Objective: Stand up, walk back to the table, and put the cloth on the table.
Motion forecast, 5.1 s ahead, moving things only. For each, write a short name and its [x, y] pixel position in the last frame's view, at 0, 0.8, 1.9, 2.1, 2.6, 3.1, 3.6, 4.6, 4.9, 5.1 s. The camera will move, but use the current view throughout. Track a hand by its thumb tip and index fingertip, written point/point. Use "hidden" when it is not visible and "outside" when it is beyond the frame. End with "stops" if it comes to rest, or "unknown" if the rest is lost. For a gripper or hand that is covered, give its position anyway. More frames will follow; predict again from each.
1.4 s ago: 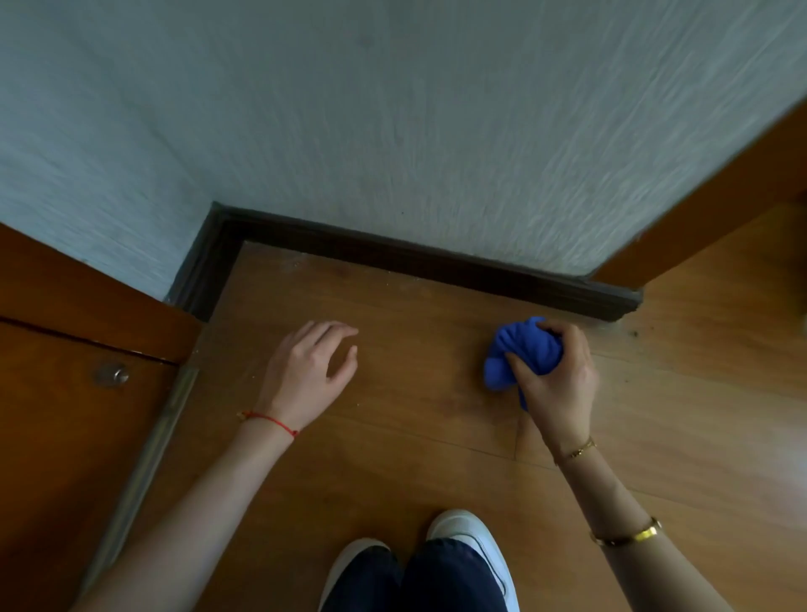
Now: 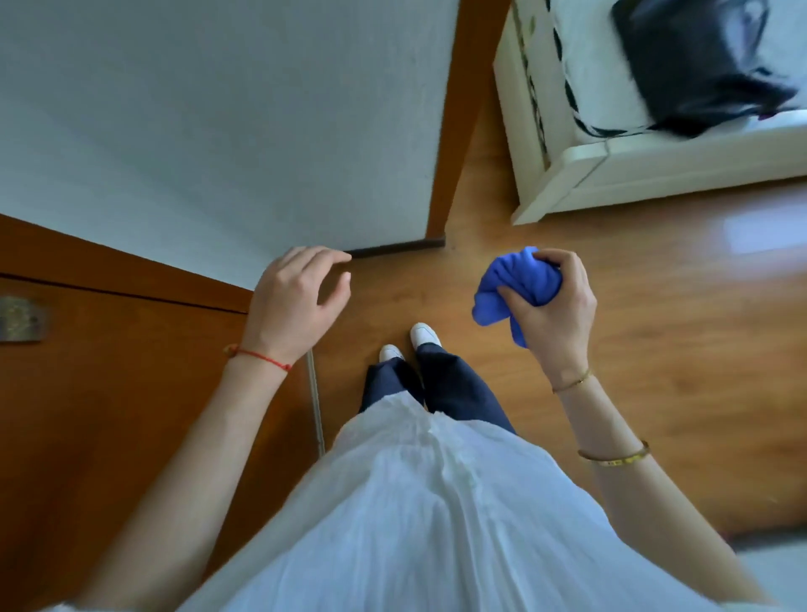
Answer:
blue cloth: [516, 289] outside outside outside outside outside outside outside outside outside
left hand: [342, 273]/[342, 260] [769, 486]/[752, 456] outside outside outside outside outside outside outside outside
right hand: [511, 294]/[535, 261] outside outside outside outside outside outside outside outside outside

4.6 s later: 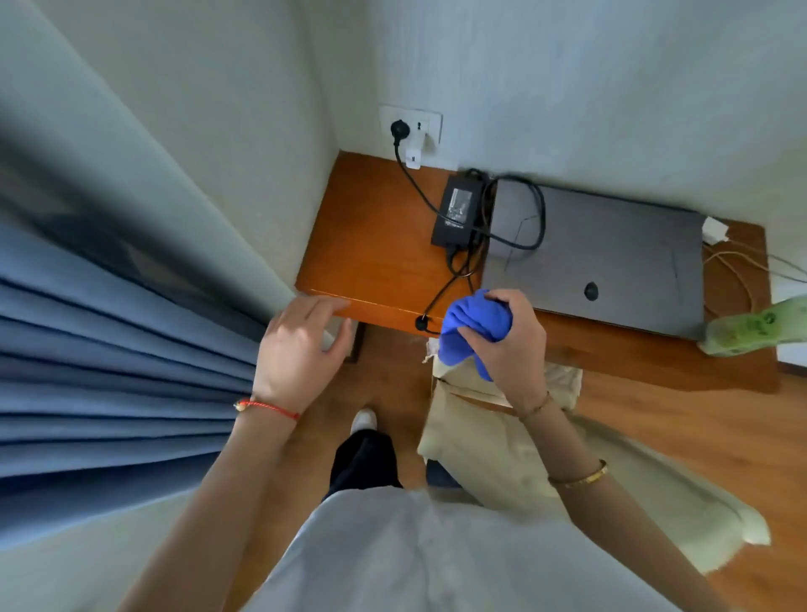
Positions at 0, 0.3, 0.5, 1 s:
blue cloth: [474, 327] [396, 255] [375, 239] [376, 234]
left hand: [342, 316]/[339, 307] [307, 266]/[307, 256] [305, 258]/[307, 248] [301, 237]/[305, 231]
right hand: [464, 332]/[487, 302] [389, 257]/[411, 233] [371, 239]/[389, 219] [380, 233]/[400, 207]

